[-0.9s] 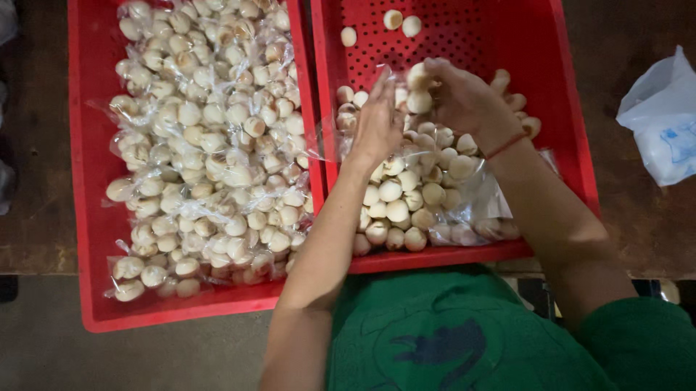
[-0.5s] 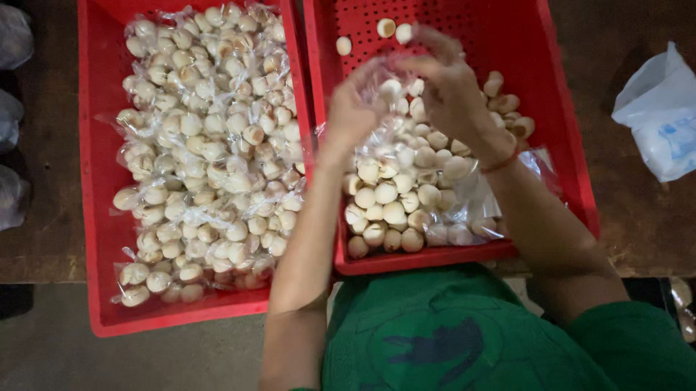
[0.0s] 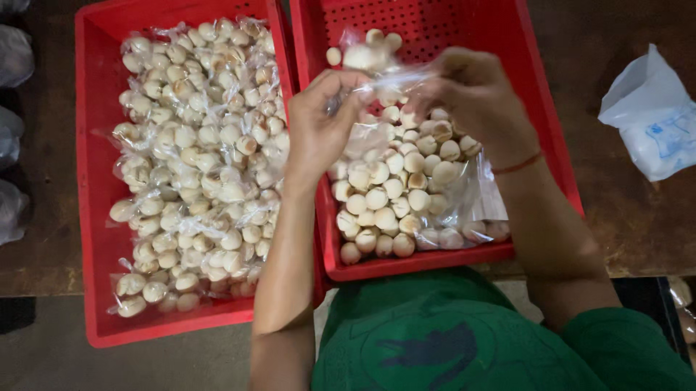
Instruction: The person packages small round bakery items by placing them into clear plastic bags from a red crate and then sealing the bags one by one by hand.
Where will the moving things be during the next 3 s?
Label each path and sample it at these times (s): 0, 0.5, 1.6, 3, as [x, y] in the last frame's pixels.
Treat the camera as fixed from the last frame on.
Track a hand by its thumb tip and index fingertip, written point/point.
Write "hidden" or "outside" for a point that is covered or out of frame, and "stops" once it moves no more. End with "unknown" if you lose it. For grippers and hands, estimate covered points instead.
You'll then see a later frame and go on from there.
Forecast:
clear plastic bag: [375, 78] [388, 119] [389, 131] [393, 94]
handful of small round pastries: [365, 58] [403, 142] [394, 141] [391, 97]
left hand: [365, 109]/[364, 94] [372, 90]/[379, 78] [380, 110]/[379, 99] [378, 93]/[379, 88]
right hand: [421, 89]/[426, 99] [417, 90]/[413, 96] [394, 101]/[386, 102] [416, 71]/[419, 77]

